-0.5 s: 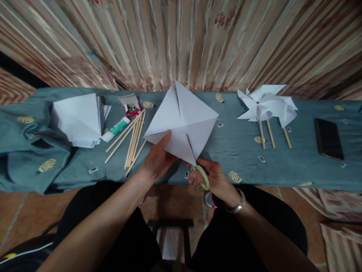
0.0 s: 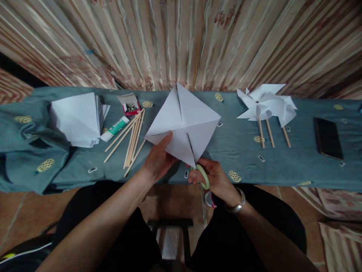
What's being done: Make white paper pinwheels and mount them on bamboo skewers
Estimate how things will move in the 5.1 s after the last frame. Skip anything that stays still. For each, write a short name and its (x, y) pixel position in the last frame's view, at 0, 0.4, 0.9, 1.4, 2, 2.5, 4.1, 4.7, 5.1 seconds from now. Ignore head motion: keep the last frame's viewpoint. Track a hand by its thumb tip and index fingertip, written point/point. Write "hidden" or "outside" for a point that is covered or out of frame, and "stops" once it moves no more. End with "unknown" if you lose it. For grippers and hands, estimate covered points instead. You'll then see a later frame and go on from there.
white paper square with diagonal slits: (184, 125) (183, 126) (183, 125) (177, 120) (191, 138) (197, 157) (167, 116) (176, 121) (177, 122)
green-handled scissors: (196, 162) (195, 162) (195, 161) (195, 165) (249, 137) (233, 144) (203, 166) stops
left hand: (173, 133)/(177, 132) (173, 133)/(177, 133) (172, 132)/(176, 132) (166, 127)/(171, 125) (181, 139)/(179, 136) (189, 153)/(188, 149) (170, 127)/(162, 114) (179, 134)/(169, 115) (180, 134)/(171, 118)
right hand: (186, 175)/(189, 172) (184, 178)/(190, 172) (184, 175)/(188, 172) (189, 178)/(187, 173) (233, 147)/(232, 140) (220, 159)/(220, 148) (200, 176)/(195, 174) (197, 177)/(194, 177) (196, 177)/(195, 177)

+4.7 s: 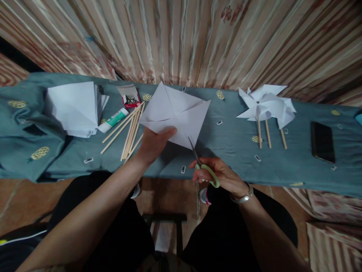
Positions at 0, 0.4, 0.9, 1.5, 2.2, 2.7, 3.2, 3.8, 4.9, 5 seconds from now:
white paper square with diagonal slits: (175, 116) (176, 116) (175, 116) (174, 116) (177, 119) (177, 118) (181, 123) (180, 123) (184, 127) (184, 127)
left hand: (178, 128)/(169, 109) (179, 129)/(171, 112) (177, 128)/(169, 110) (177, 128)/(169, 110) (178, 132)/(172, 119) (177, 132)/(171, 119) (180, 135)/(172, 120) (180, 135)/(174, 122) (185, 141)/(179, 130) (185, 141)/(179, 130)
right hand: (193, 172)/(191, 172) (193, 172)/(191, 172) (191, 174)/(191, 173) (191, 174)/(191, 171) (190, 176)/(191, 171) (189, 172)/(190, 171) stops

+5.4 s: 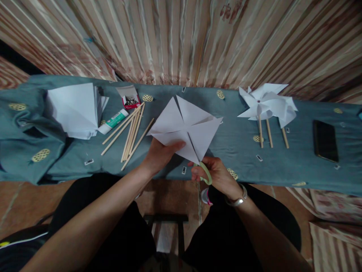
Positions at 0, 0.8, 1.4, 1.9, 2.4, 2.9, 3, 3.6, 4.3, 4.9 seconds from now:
white paper square with diagonal slits: (186, 128) (185, 128) (173, 125) (181, 135) stops
green-handled scissors: (199, 160) (198, 160) (221, 165) (226, 140) (223, 138) stops
green and white glue stick: (115, 120) (115, 120) (115, 120) (115, 120) (115, 120) (115, 120) (115, 120) (115, 122) (183, 150) (191, 142)
white glue stick cap: (103, 129) (103, 129) (103, 129) (103, 129) (103, 129) (103, 129) (103, 129) (128, 140) (169, 157) (175, 146)
left hand: (185, 142)/(179, 130) (185, 142)/(177, 124) (178, 134)/(172, 119) (184, 148)/(181, 137) (156, 143)/(152, 126) (140, 145)/(146, 141) (140, 146)/(147, 143) (111, 130)/(111, 121) (180, 159)/(185, 148) (183, 148)/(183, 143)
right hand: (188, 172)/(189, 170) (186, 172)/(187, 169) (214, 177)/(212, 169) (229, 147)/(233, 139) (224, 143)/(227, 136) (224, 140)/(227, 135) (223, 138)/(225, 133) (212, 138)/(213, 133) (184, 155)/(177, 146) (190, 145)/(185, 141)

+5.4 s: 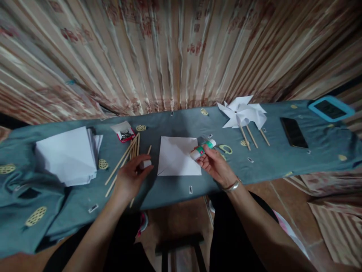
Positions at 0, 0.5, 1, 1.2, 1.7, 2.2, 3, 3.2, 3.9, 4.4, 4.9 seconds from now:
green and white glue stick: (204, 149) (199, 150) (197, 151) (197, 151) (196, 148) (199, 144) (193, 146) (193, 146) (190, 146) (186, 145) (184, 147)
white glue stick cap: (146, 164) (152, 162) (154, 166) (150, 164) (156, 158) (159, 153) stops
left hand: (152, 165)/(151, 158) (150, 168)/(153, 158) (154, 168)/(156, 161) (149, 167)/(153, 159) (162, 165)/(166, 158) (179, 172)/(184, 161) (185, 179)/(186, 163) stops
right hand: (205, 145)/(198, 149) (198, 147)/(194, 151) (196, 149)/(193, 151) (196, 150)/(195, 152) (196, 148)/(194, 148) (195, 144)/(197, 144) (192, 142)/(191, 146) (189, 144)/(190, 147) (183, 152)/(187, 151) (179, 153)/(184, 153) (177, 155)/(183, 155)

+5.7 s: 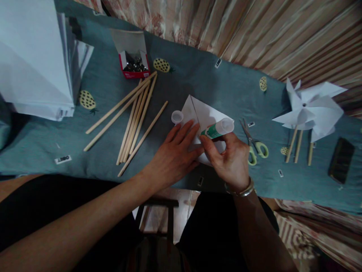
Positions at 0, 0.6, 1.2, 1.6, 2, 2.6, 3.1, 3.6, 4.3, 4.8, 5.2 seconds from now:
green and white glue stick: (217, 130) (219, 133) (222, 132) (230, 129) (232, 129) (225, 127) (225, 129) (253, 126) (241, 135) (234, 137) (240, 139)
white glue stick cap: (177, 117) (177, 117) (177, 117) (177, 117) (177, 117) (177, 117) (177, 117) (177, 117) (177, 115) (193, 135) (193, 126)
left hand: (196, 162)/(202, 147) (197, 163)/(202, 148) (196, 163)/(206, 147) (196, 163)/(206, 147) (195, 163)/(209, 145) (198, 162)/(207, 145) (198, 162)/(208, 147) (196, 152)/(205, 140) (180, 123)/(182, 108) (196, 143)/(190, 129) (193, 128)/(193, 119)
right hand: (201, 137)/(207, 138) (204, 140)/(209, 139) (208, 139)/(212, 138) (218, 133)/(219, 136) (220, 130)/(221, 134) (208, 133)/(213, 130) (208, 136)/(213, 135) (260, 121)/(243, 124) (256, 128)/(228, 128) (240, 134)/(226, 133) (246, 136)/(231, 133)

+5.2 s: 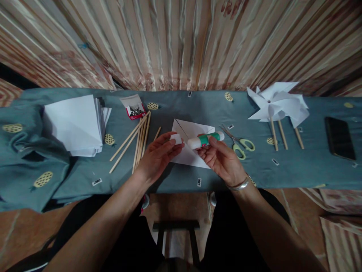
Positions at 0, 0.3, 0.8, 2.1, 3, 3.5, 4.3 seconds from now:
green and white glue stick: (206, 140) (202, 142) (200, 141) (188, 153) (112, 133) (121, 136) (121, 136)
white glue stick cap: (176, 139) (174, 138) (177, 140) (171, 156) (99, 144) (112, 149) (112, 149)
left hand: (177, 140)/(177, 135) (174, 137)/(175, 132) (179, 142)/(177, 135) (179, 161)/(181, 152) (110, 143)/(105, 137) (131, 145)/(125, 127) (191, 165)/(191, 166)
right hand: (209, 137)/(204, 138) (203, 144)/(203, 139) (201, 143)/(202, 138) (187, 155)/(187, 151) (205, 147)/(199, 144) (212, 150)/(206, 145) (216, 160)/(202, 153)

